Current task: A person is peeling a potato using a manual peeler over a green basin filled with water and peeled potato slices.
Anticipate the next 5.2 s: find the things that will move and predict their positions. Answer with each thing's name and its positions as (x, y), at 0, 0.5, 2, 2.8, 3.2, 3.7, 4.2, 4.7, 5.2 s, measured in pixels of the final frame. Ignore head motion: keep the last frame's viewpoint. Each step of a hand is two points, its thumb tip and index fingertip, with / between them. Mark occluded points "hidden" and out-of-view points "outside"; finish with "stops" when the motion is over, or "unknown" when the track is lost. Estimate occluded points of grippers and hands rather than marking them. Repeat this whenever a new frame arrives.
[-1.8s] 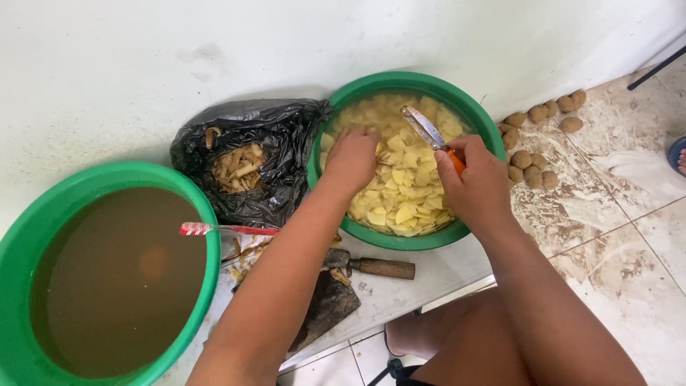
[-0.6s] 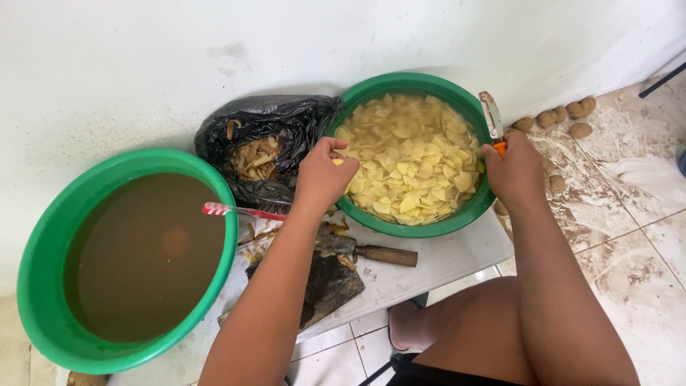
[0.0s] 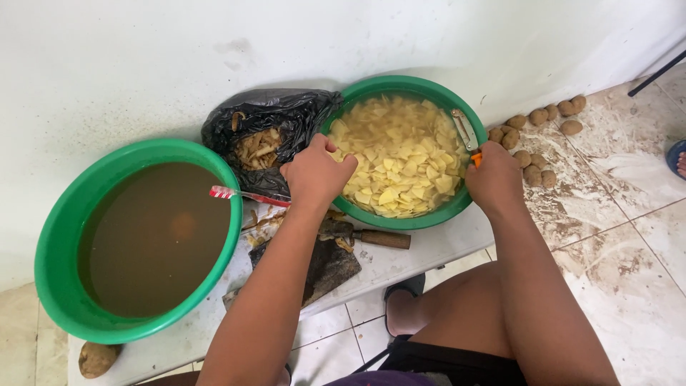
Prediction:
orange-handled metal peeler: (471, 143) (471, 163) (402, 164) (380, 176) (404, 151) (377, 179) (407, 156) (376, 181) (387, 168)
peeled yellow potato: (337, 159) (339, 195) (353, 161) (357, 165) (356, 168) (358, 168) stops
green basin of potato slices: (401, 152) (402, 166) (385, 189) stops
left hand: (351, 160)/(336, 156) (353, 169)/(337, 172) (352, 143)/(340, 143) (335, 145)/(365, 148) (333, 150)/(360, 156) (338, 154)/(362, 158) stops
right hand: (474, 165)/(480, 162) (475, 183)/(480, 184) (410, 187)/(411, 178) (389, 181)/(392, 179) (418, 158)/(418, 164) (388, 182)/(394, 186) (415, 162)/(421, 171) (388, 186)/(396, 189) (397, 176)/(406, 180)

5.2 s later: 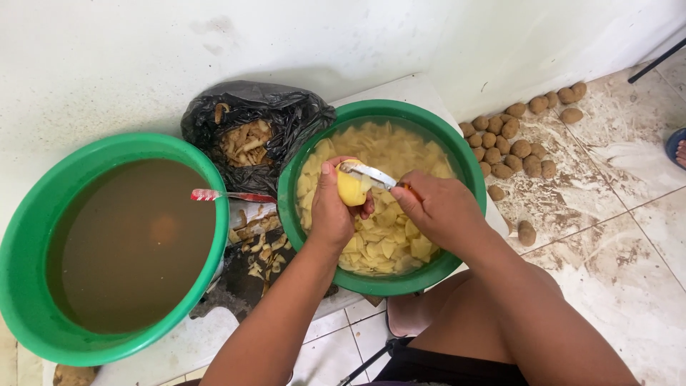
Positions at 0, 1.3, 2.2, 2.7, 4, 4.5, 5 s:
orange-handled metal peeler: (383, 179) (373, 195) (393, 170) (396, 170) (405, 156) (367, 197) (379, 186)
left hand: (323, 165)/(353, 161) (318, 166)/(347, 161) (363, 181)/(351, 159) (376, 179)/(348, 161) (330, 169)/(353, 167) (325, 168)/(351, 165) (324, 167)/(350, 165)
right hand: (395, 190)/(405, 191) (387, 203)/(395, 202) (402, 181)/(413, 177) (408, 180)/(417, 175) (412, 173)/(419, 173) (380, 208)/(389, 203) (387, 197)/(400, 200)

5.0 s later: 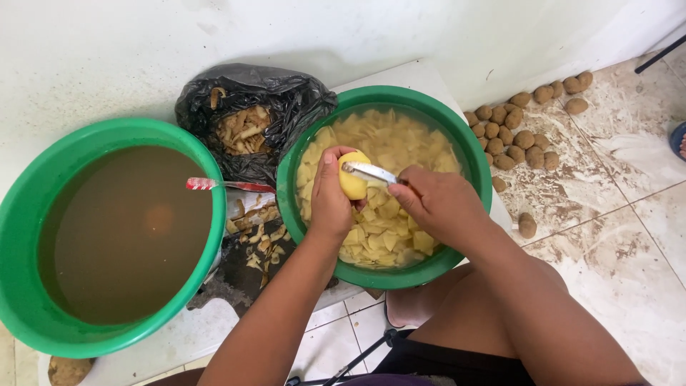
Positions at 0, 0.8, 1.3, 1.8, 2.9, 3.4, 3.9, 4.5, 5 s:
orange-handled metal peeler: (383, 176) (408, 145) (396, 160) (397, 156) (419, 147) (382, 174) (372, 184) (398, 153) (408, 148)
left hand: (325, 155)/(353, 153) (332, 158)/(360, 157) (374, 165)/(354, 155) (384, 172)/(352, 154) (395, 178)/(363, 147) (331, 151)/(354, 145) (328, 151)/(353, 143) (338, 154)/(351, 145) (335, 151)/(348, 147)
right hand: (391, 188)/(404, 190) (417, 158)/(426, 165) (400, 171)/(416, 164) (403, 171)/(411, 163) (411, 173)/(421, 159) (392, 188)/(394, 183) (383, 194)/(388, 189) (403, 168)/(414, 166) (413, 162)/(424, 155)

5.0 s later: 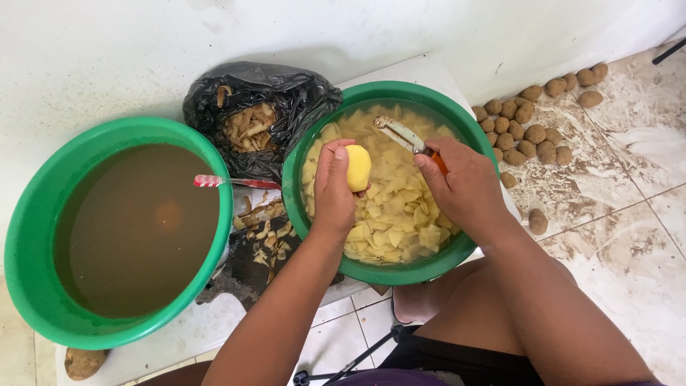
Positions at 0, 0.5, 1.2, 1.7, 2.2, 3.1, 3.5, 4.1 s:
orange-handled metal peeler: (412, 144) (373, 182) (409, 133) (425, 128) (372, 183) (402, 140) (422, 134) (412, 156)
peeled yellow potato: (357, 167) (354, 163) (376, 180) (359, 163) (350, 158) (381, 182) (362, 170) (366, 163)
left hand: (338, 148)/(351, 144) (328, 147)/(350, 139) (345, 161)/(370, 155) (336, 151)/(348, 142) (323, 147)/(342, 134) (359, 166)/(379, 155) (349, 157)/(358, 144) (358, 157)/(359, 143)
right hand: (417, 158)/(428, 151) (385, 193)/(393, 189) (417, 147)/(425, 150) (424, 145)/(435, 136) (386, 193)/(388, 184) (409, 155)/(416, 155) (418, 152)/(433, 145) (386, 179)/(392, 156)

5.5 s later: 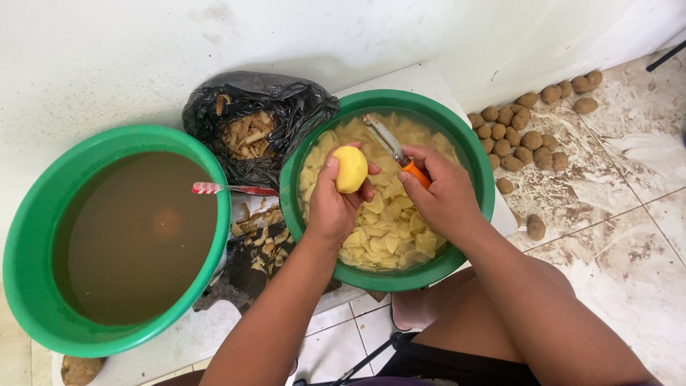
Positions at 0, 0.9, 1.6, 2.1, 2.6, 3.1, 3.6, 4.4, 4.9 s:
orange-handled metal peeler: (398, 153) (369, 188) (414, 136) (425, 144) (362, 180) (354, 192) (412, 126) (410, 159) (426, 132)
peeled yellow potato: (349, 169) (346, 166) (355, 178) (355, 176) (346, 167) (347, 170) (362, 188) (366, 182) (350, 172)
left hand: (333, 159)/(356, 146) (321, 156)/(342, 143) (338, 163)/(358, 150) (342, 166)/(355, 154) (316, 156)/(344, 146) (321, 155)/(348, 149) (342, 166)/(365, 160) (367, 188)/(370, 160) (340, 169)/(350, 152)
right hand: (403, 172)/(403, 148) (382, 198)/(387, 189) (420, 151)/(432, 146) (407, 168)/(438, 153) (384, 198)/(377, 185) (378, 209)/(368, 200) (423, 154)/(421, 142) (385, 182)/(401, 151) (420, 153)/(431, 130)

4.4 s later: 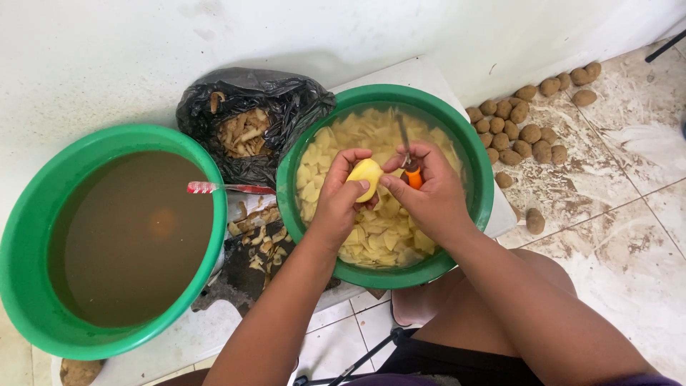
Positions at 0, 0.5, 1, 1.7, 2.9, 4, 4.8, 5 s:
orange-handled metal peeler: (408, 155) (425, 127) (354, 184) (357, 188) (417, 131) (447, 118) (370, 165) (357, 182)
peeled yellow potato: (364, 179) (348, 169) (343, 164) (347, 165) (353, 168) (356, 169) (347, 170) (343, 166)
left hand: (365, 185)/(368, 157) (338, 166)/(347, 149) (323, 157)/(337, 143) (328, 158)/(339, 144) (375, 177)/(352, 152) (348, 181)/(351, 145) (332, 155)/(344, 146) (323, 155)/(340, 146)
right hand: (383, 179)/(400, 148) (419, 149)/(430, 126) (374, 194)/(364, 186) (375, 196)/(368, 187) (413, 153)/(428, 124) (431, 142)/(441, 117) (384, 177)/(381, 162) (372, 193)/(367, 180)

